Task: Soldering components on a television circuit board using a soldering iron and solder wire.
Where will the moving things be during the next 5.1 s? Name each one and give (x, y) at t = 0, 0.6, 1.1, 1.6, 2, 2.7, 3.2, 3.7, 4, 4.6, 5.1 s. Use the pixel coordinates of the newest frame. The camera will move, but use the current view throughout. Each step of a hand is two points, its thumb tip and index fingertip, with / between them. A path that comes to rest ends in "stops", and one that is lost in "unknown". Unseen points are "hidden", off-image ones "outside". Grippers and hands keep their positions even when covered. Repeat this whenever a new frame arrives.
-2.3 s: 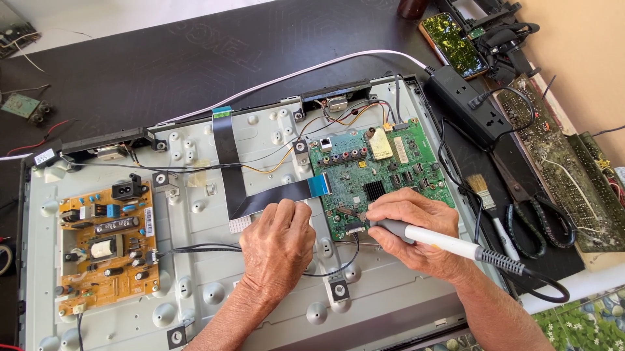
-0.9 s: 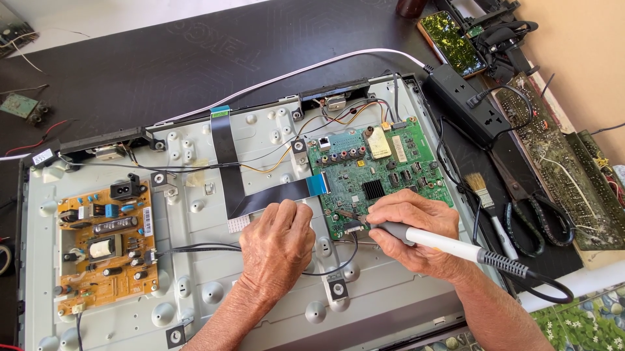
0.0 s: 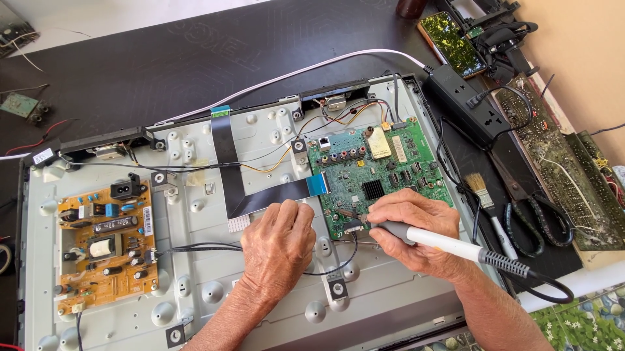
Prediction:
white and grey soldering iron: (436, 241) (435, 241) (436, 242) (435, 242) (432, 245) (435, 261) stops
right hand: (372, 229)/(372, 219) (372, 229)/(371, 220) (372, 229)/(372, 219) (371, 229)/(371, 220) (368, 231)/(368, 222) (374, 244)/(375, 228) stops

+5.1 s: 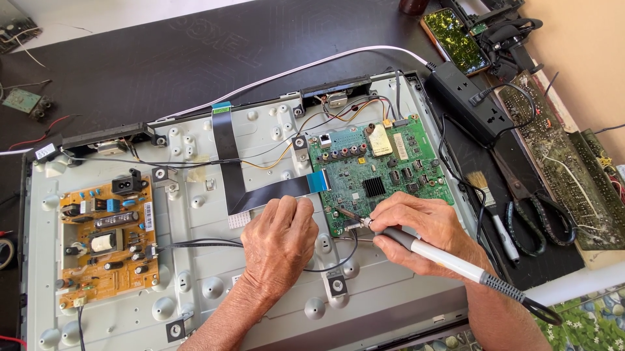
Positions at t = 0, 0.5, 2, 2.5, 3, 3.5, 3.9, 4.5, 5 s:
white and grey soldering iron: (437, 255) (437, 258) (435, 269) (433, 271) (435, 267) (438, 263) (438, 264) (441, 262) (444, 261)
left hand: (290, 213)/(299, 224) (292, 210)/(303, 221) (328, 212)/(330, 215) (326, 213)/(332, 214) (321, 210)/(324, 212) (322, 209)/(322, 213) (319, 209)/(322, 212) stops

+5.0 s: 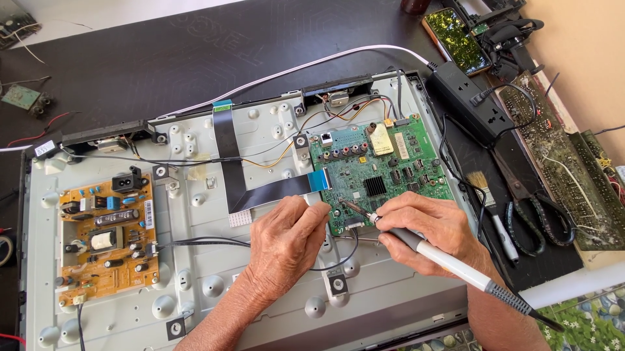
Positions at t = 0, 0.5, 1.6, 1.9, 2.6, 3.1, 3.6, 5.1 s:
white and grey soldering iron: (444, 260) (444, 261) (443, 262) (441, 264) (444, 264) (442, 265) (446, 265) (426, 279)
left hand: (318, 209)/(323, 213) (311, 210)/(323, 217) (316, 211)/(325, 218) (316, 211)/(324, 219) (319, 212)/(327, 219) (322, 213)/(327, 220) (320, 213)/(327, 220) (333, 182)/(341, 186)
right hand: (381, 234)/(381, 225) (381, 234)/(382, 226) (380, 236)/(381, 230) (379, 238)/(379, 232) (380, 238)/(382, 231) (380, 240)/(380, 233) (383, 239)/(382, 230) (373, 247)/(369, 254)

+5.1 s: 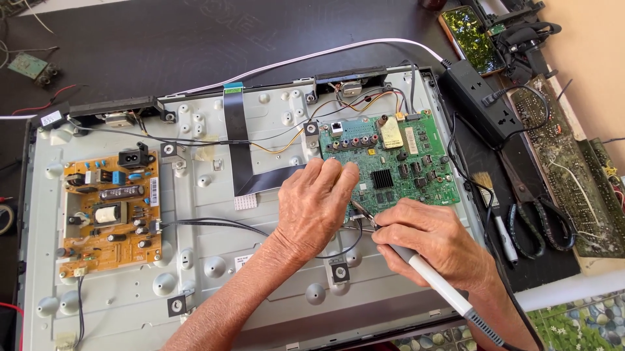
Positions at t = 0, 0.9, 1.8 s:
white and grey soldering iron: (430, 274) (447, 267) (448, 266)
left hand: (341, 172)/(350, 176) (332, 178)/(335, 179) (336, 176)/(336, 182)
right hand: (378, 239)/(374, 246) (389, 232)/(386, 238) (387, 235)/(387, 232)

